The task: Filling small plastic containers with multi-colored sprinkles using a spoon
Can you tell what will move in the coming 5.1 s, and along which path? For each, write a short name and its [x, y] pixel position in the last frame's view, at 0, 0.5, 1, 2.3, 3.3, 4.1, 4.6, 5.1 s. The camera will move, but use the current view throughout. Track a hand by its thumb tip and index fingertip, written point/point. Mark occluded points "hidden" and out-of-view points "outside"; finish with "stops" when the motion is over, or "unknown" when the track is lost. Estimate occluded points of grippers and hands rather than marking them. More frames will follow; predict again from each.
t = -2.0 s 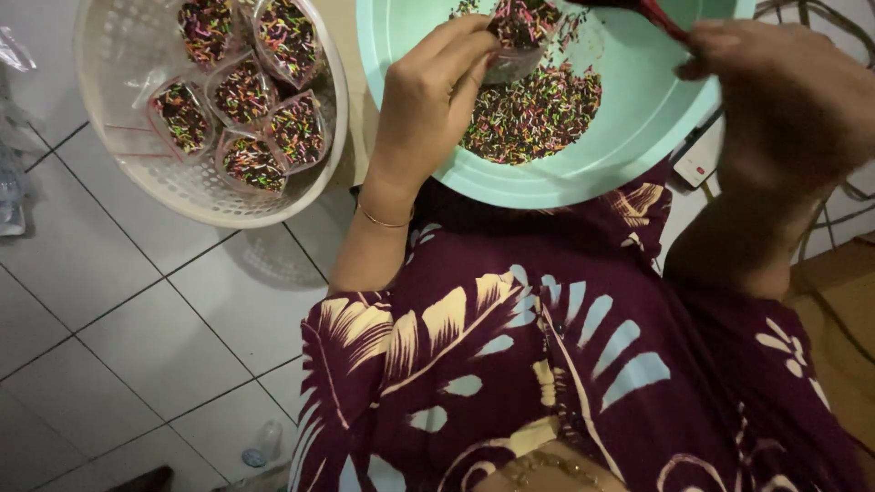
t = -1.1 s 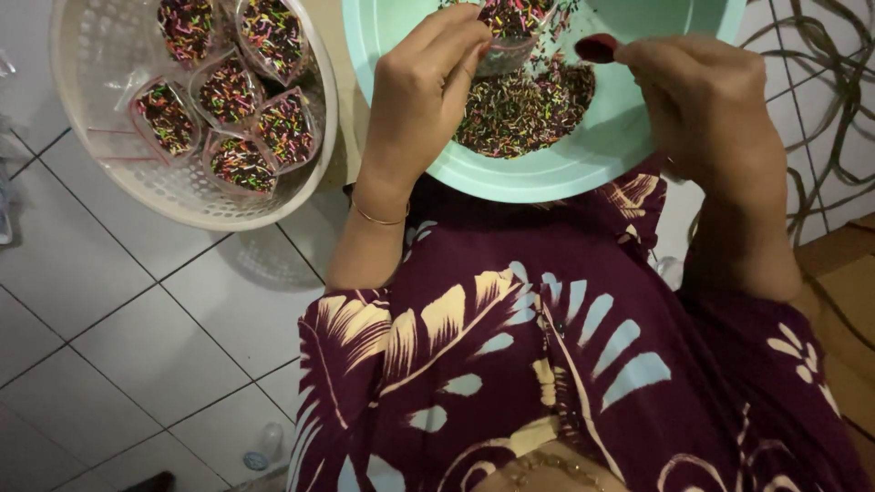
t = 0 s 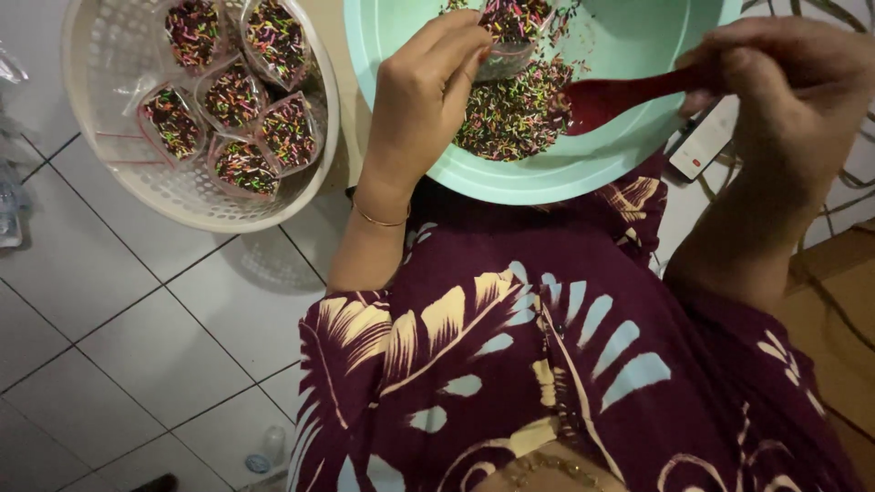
red plastic spoon: [634, 93] [648, 0] [610, 57] [647, 56] [647, 48] [551, 102] [637, 68] [575, 8]
right hand: [728, 45]/[709, 36] outside/[681, 19] [648, 61]/[624, 42] [783, 13]/[747, 11] [703, 39]/[685, 42] [574, 105]/[564, 91] [744, 37]/[727, 25] [615, 40]/[612, 61]

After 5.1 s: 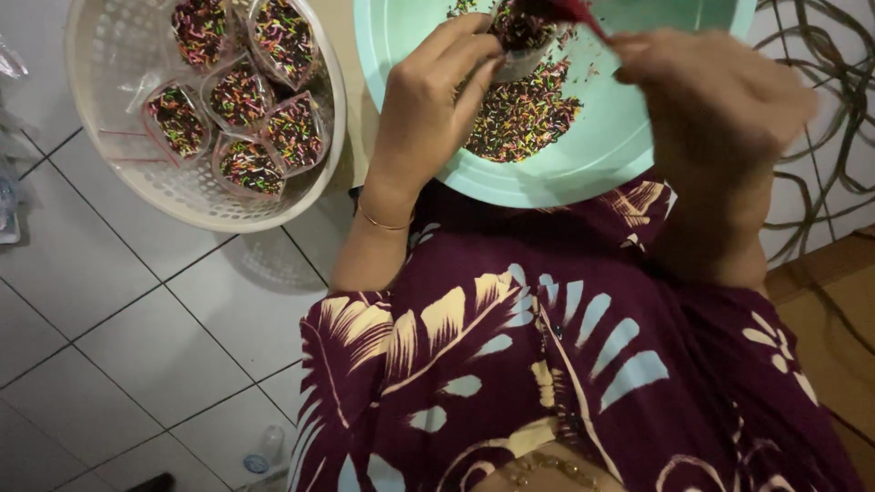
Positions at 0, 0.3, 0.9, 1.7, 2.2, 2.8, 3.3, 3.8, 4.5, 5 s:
red plastic spoon: [582, 14] [668, 35] [579, 97] [664, 24] [561, 115] [637, 29] [559, 117] [562, 125] [578, 109] [667, 42]
small clear plastic bag of sprinkles: [524, 33] [525, 34] [525, 35] [525, 35] [526, 37] [520, 37] [527, 53] [535, 50] [533, 42] [528, 33]
left hand: [493, 64]/[499, 46] [495, 67]/[497, 53] [499, 62]/[496, 58] [493, 67]/[497, 51] [498, 63]/[496, 58] [491, 69]/[498, 51] [503, 67]/[506, 57] [514, 59]/[512, 63] [507, 60]/[510, 60] [495, 70]/[500, 49]
right hand: [622, 46]/[617, 67] [742, 53]/[731, 43] [610, 90]/[598, 80] [740, 49]/[735, 45] [588, 104]/[575, 90] [729, 36]/[718, 37] [587, 120]/[571, 109] [588, 111]/[572, 109] [629, 97]/[598, 99] [746, 70]/[726, 55]

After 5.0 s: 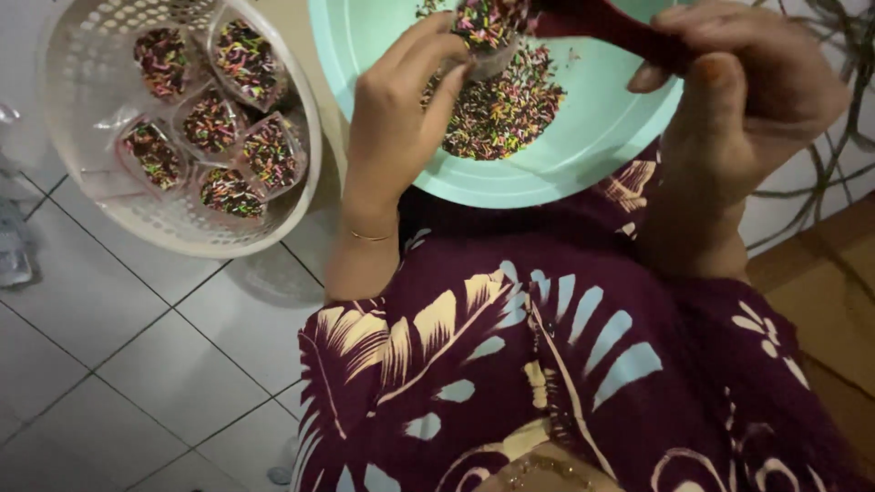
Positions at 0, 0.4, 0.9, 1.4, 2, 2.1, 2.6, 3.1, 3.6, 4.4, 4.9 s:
red plastic spoon: [622, 30] [606, 59] [490, 127] [575, 50] [528, 112] [516, 125] [533, 110] [579, 2] [550, 69] [594, 10] [598, 1]
small clear plastic bag of sprinkles: [489, 30] [486, 25] [485, 33] [477, 30] [481, 27] [478, 27] [485, 28] [476, 35] [473, 28] [475, 34] [472, 25]
left hand: [462, 71]/[462, 50] [458, 71]/[457, 54] [462, 72]/[457, 63] [454, 75]/[457, 57] [464, 72]/[451, 39] [471, 73]/[450, 16] [486, 76]/outside [497, 88]/outside [496, 64]/outside [498, 73]/outside [475, 75]/outside
right hand: [705, 54]/[687, 37] [682, 79]/[661, 80] [514, 134]/[503, 124] [663, 82]/[651, 60] [555, 103]/[540, 101] [539, 112]/[523, 109] [559, 100]/[544, 89] [636, 13]/outside [582, 74]/[565, 54] outside [654, 4]/[663, 4]

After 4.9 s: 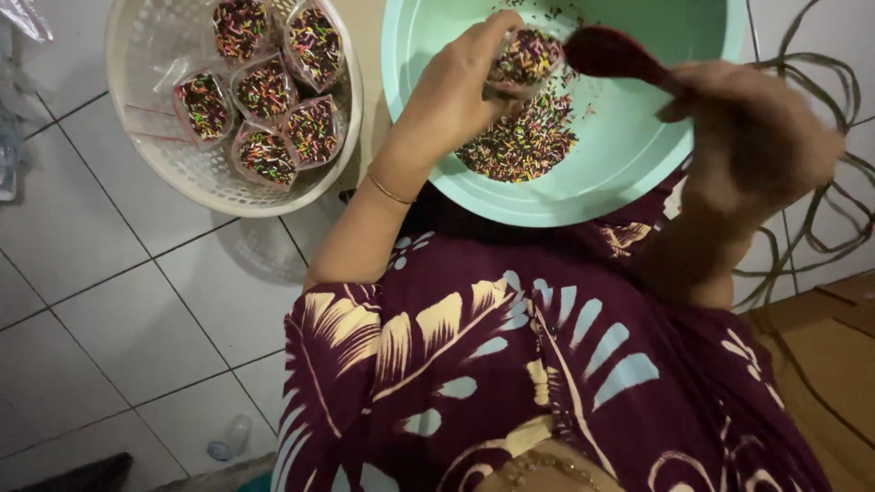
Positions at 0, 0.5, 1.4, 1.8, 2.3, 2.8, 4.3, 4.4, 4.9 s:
red plastic spoon: [643, 67] [539, 123] [643, 82] [558, 143] [636, 114] [671, 107] [647, 69] [629, 93] [560, 133]
small clear plastic bag of sprinkles: [524, 61] [530, 62] [528, 59] [527, 64] [540, 60] [546, 57] [535, 55] stops
left hand: [515, 104]/[522, 35] [528, 100]/[534, 22] [510, 96]/[522, 29] [541, 90]/[539, 24] [530, 88]/[549, 20] [540, 87]/[548, 14] [494, 61]/[529, 13] [494, 59]/[532, 10] [504, 49]/[518, 4]
right hand: [685, 80]/[692, 81] [554, 134]/[544, 114] [679, 96]/[669, 90] [570, 139]/[561, 125] [681, 123]/[671, 110] [696, 137]/[695, 129] [677, 94]/[677, 97] [661, 108]/[655, 102] [585, 128]/[570, 118]

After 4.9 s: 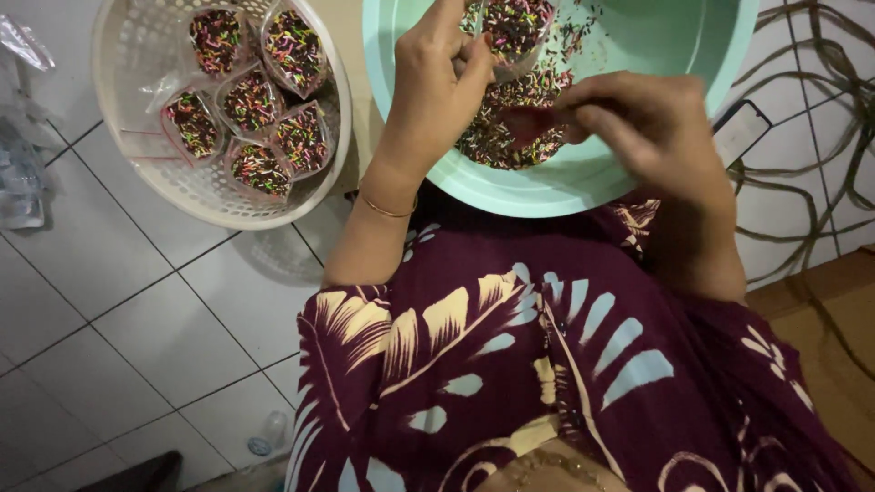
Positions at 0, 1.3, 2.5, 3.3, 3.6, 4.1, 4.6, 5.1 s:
red plastic spoon: [547, 120] [572, 101] [548, 118] [612, 63] [538, 107] [565, 119] [619, 69] [639, 38]
left hand: [481, 34]/outside [518, 65]/outside [512, 67]/outside [504, 80]/outside stops
right hand: [573, 113]/[557, 104] [608, 113]/[587, 99] [586, 104]/[572, 93] [645, 67]/[634, 51] [551, 133]/[537, 105] [608, 96]/[593, 72] [714, 47]/[702, 26] [686, 84]/[704, 64]

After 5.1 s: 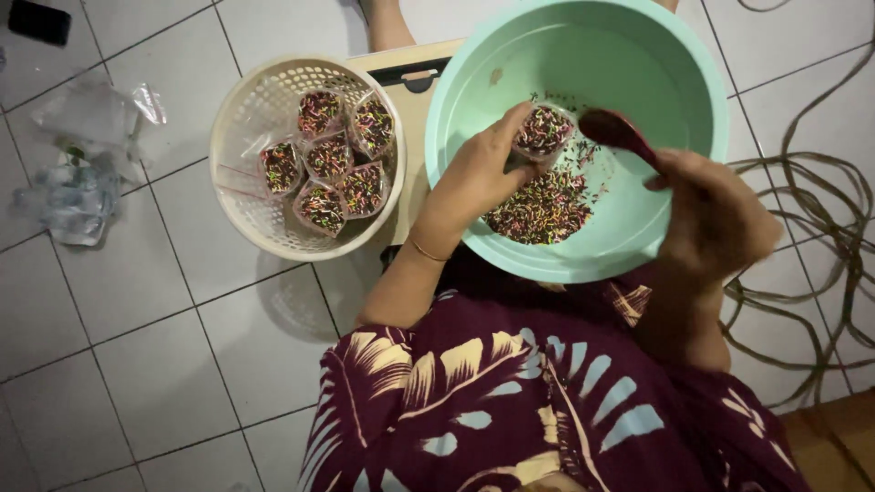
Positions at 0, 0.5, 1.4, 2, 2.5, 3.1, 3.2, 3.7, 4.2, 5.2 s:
red plastic spoon: [634, 141] [560, 213] [583, 201] [589, 202] [592, 205] [603, 195] [609, 188] [597, 140] [539, 201] [615, 150]
right hand: [668, 174]/[679, 161] [573, 216]/[563, 201] [617, 191]/[610, 174] [622, 190]/[614, 173] [625, 195]/[616, 174] [650, 184]/[643, 169] [669, 175]/[661, 163] [629, 151]/[630, 146] [556, 214]/[544, 198] [647, 178]/[646, 171]

